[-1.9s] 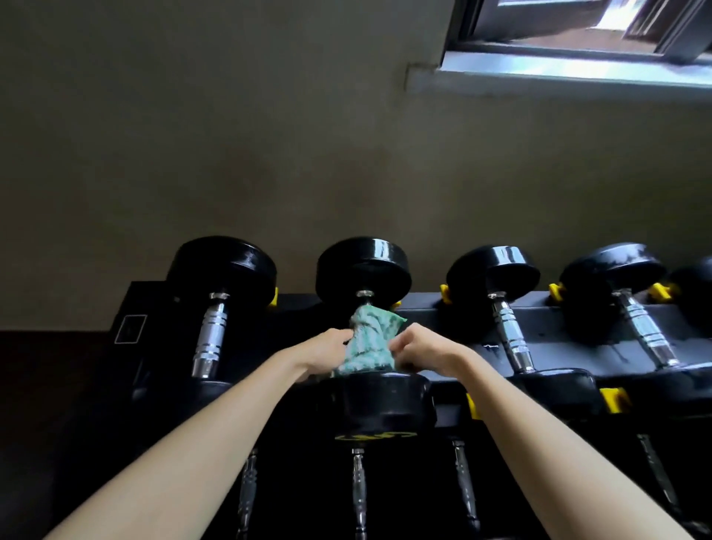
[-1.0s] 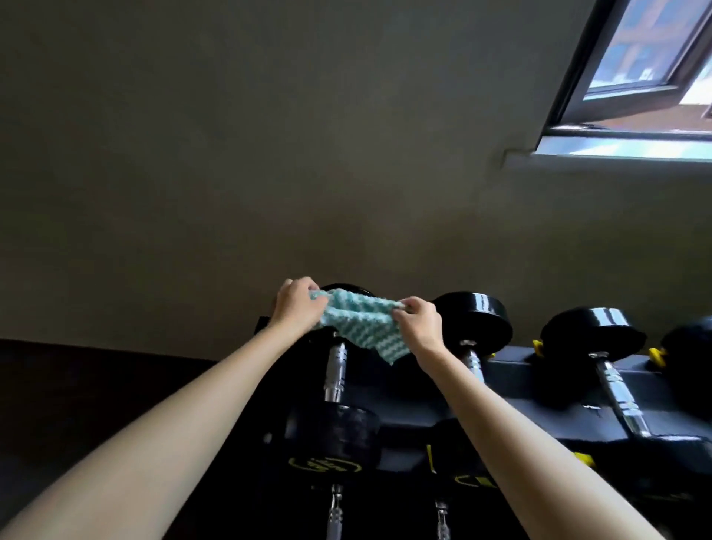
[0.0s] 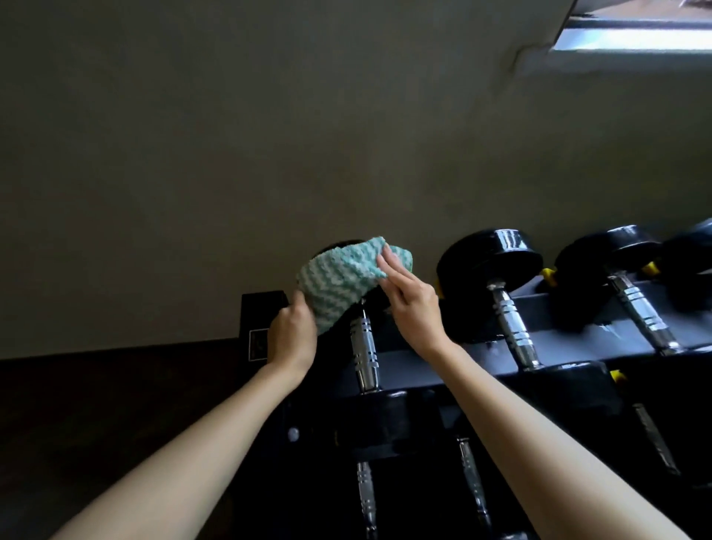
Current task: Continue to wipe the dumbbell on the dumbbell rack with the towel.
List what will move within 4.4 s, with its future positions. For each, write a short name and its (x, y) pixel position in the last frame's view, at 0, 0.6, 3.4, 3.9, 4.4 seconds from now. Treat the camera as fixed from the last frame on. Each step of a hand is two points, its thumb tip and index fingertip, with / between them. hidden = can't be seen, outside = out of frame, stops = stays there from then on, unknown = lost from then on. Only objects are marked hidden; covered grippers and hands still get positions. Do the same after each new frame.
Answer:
green and white striped towel: (347, 277) (368, 362) hidden outside outside
left hand: (295, 308)/(297, 303) (325, 396)/(347, 403) outside/(348, 526) outside/(346, 528) outside
right hand: (381, 282)/(375, 258) (399, 380)/(400, 391) unknown

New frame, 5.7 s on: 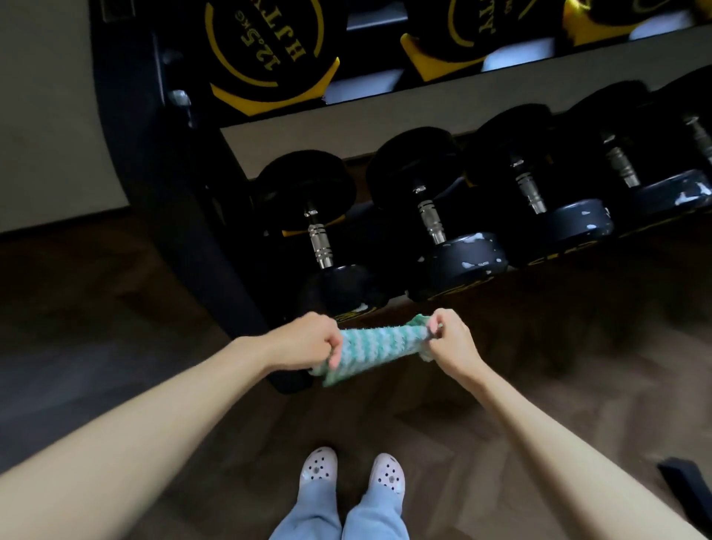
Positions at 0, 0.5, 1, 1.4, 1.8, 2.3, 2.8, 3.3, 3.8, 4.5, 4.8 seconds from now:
green and white striped towel: (375, 346) (364, 310) (340, 308) (297, 260) (321, 228) (322, 209) (319, 234) (324, 267) (321, 264) (344, 315) (350, 356)
left hand: (318, 353)/(329, 369) (337, 329)/(316, 338) (290, 319)/(277, 337) (270, 283)/(250, 291) (272, 245)/(287, 239) (276, 218)/(278, 215) (312, 221)/(308, 229) (315, 271)/(321, 276) (312, 280)/(301, 287) (327, 326)/(332, 328) (344, 347)/(334, 349)
right hand: (434, 345)/(428, 335) (383, 300)/(384, 290) (364, 313)/(376, 287) (317, 263)/(305, 249) (367, 218)/(357, 211) (346, 189)/(356, 194) (325, 222)/(327, 230) (330, 257)/(334, 260) (334, 267)/(334, 272) (359, 332)/(356, 350) (366, 350)/(363, 349)

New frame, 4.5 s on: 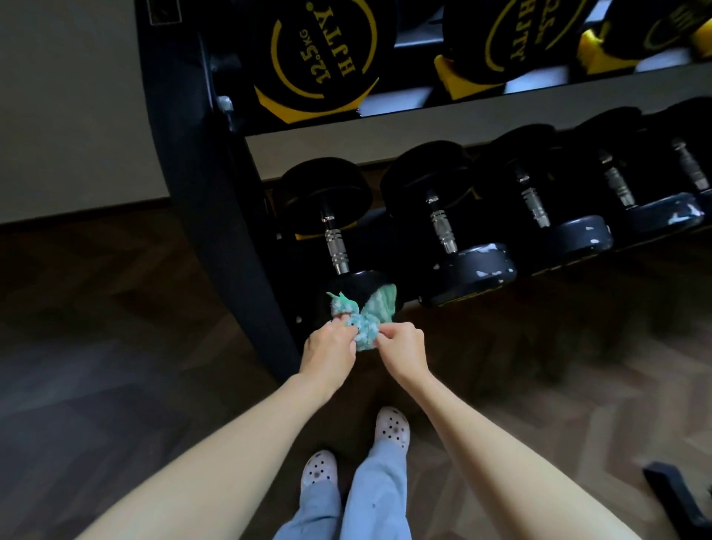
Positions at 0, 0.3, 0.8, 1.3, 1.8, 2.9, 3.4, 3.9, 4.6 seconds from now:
green and white striped towel: (365, 318) (371, 359) (437, 306) (568, 298) (576, 272) (506, 275) (515, 244) (506, 250) (493, 249)
left hand: (350, 329)/(352, 332) (367, 350)/(358, 352) (413, 257)/(426, 246) (579, 283)/(557, 292) (547, 244)/(544, 235) (418, 274)/(423, 257) (428, 279)/(426, 258) (424, 270)/(426, 256) (419, 280)/(423, 258)
right hand: (379, 336)/(377, 354) (386, 353)/(382, 353) (456, 304)/(435, 297) (573, 281)/(549, 271) (597, 267)/(558, 258) (516, 271)/(501, 262) (527, 254)/(511, 246) (511, 247)/(507, 241) (494, 247)/(484, 233)

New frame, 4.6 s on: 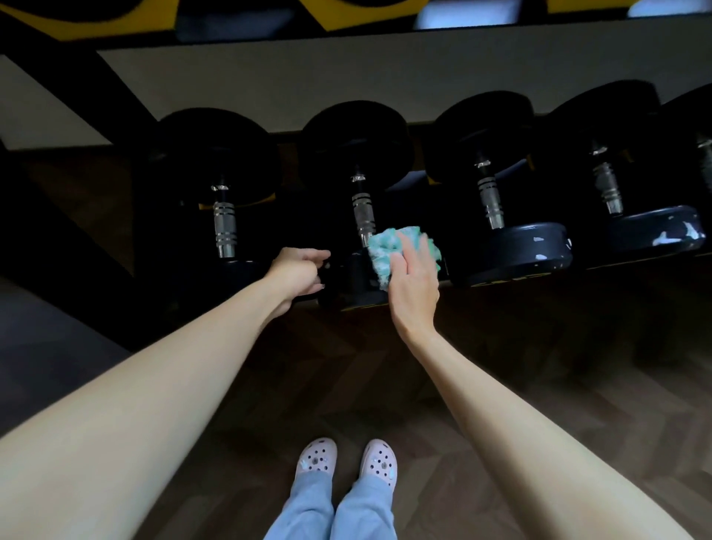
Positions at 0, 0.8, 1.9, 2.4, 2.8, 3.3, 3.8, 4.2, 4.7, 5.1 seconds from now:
green and white striped towel: (400, 252) (340, 256) (384, 348) (443, 307) (446, 288) (456, 290) (471, 278) (438, 258) (369, 280) (440, 287)
left hand: (305, 279)/(323, 251) (292, 277)/(276, 249) (315, 295)/(330, 280) (416, 284)/(410, 285) (435, 254)/(443, 252) (448, 278)/(430, 276) (344, 269)/(349, 232) (317, 277)/(332, 243) (323, 276)/(349, 252) (310, 273)/(298, 250)
right hand: (398, 250)/(397, 228) (337, 305)/(333, 295) (389, 332)/(378, 335) (500, 274)/(437, 279) (451, 301)/(446, 277) (469, 279)/(455, 277) (486, 273)/(488, 275) (445, 262)/(439, 248) (383, 340)/(356, 321) (450, 282)/(440, 259)

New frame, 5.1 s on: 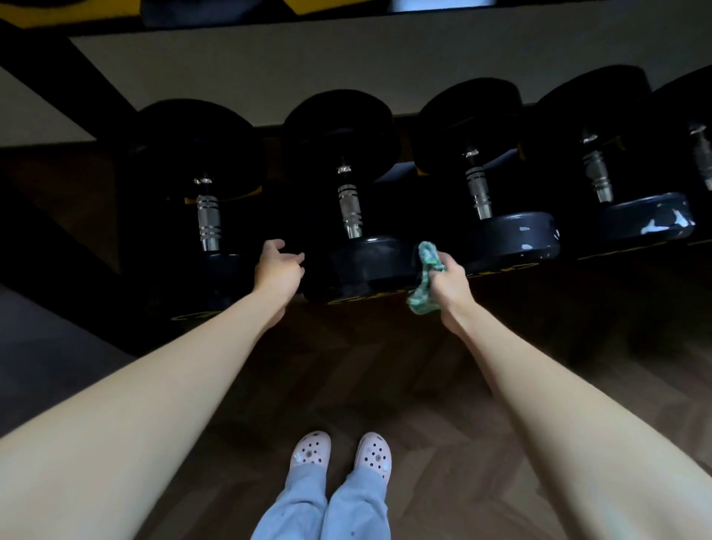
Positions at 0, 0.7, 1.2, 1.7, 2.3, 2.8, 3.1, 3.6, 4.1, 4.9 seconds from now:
green and white striped towel: (426, 278) (320, 253) (385, 189) (379, 168) (338, 174) (358, 217) (358, 226) (362, 234) (381, 198) (377, 181)
left hand: (294, 266)/(282, 243) (275, 255)/(290, 242) (349, 205)/(351, 197) (320, 149)/(323, 142) (294, 183)/(296, 190) (330, 222)/(331, 232) (333, 235)/(331, 246) (337, 244)/(338, 251) (332, 177)/(337, 183) (338, 188)/(348, 184)
right hand: (436, 273)/(427, 250) (313, 264)/(298, 275) (408, 158)/(383, 151) (395, 157)/(380, 146) (370, 166)/(367, 165) (368, 208)/(360, 212) (373, 234)/(368, 238) (377, 237)/(365, 240) (395, 197)/(380, 196) (374, 172)/(358, 174)

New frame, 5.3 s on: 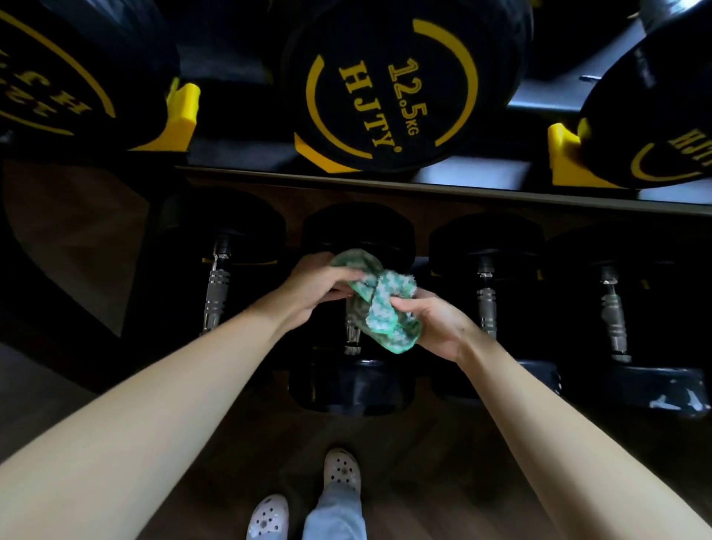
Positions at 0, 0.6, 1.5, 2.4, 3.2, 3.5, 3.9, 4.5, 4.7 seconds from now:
green and white striped towel: (379, 303) (378, 292) (343, 321) (398, 369) (619, 387) (567, 368) (560, 376) (552, 375) (531, 382)
left hand: (365, 276)/(363, 267) (357, 316)/(393, 294) (291, 340)/(314, 345) (320, 340)/(347, 345) (496, 423)/(489, 332) (489, 415)/(479, 351) (489, 418)/(479, 355) (472, 410)/(481, 347) (461, 379)/(476, 342)
right hand: (386, 301)/(373, 287) (388, 272)/(365, 275) (350, 324)/(338, 315) (427, 360)/(389, 363) (640, 396)/(638, 393) (573, 387)/(589, 361) (579, 384)/(562, 358) (551, 396)/(550, 352) (523, 441)/(517, 388)

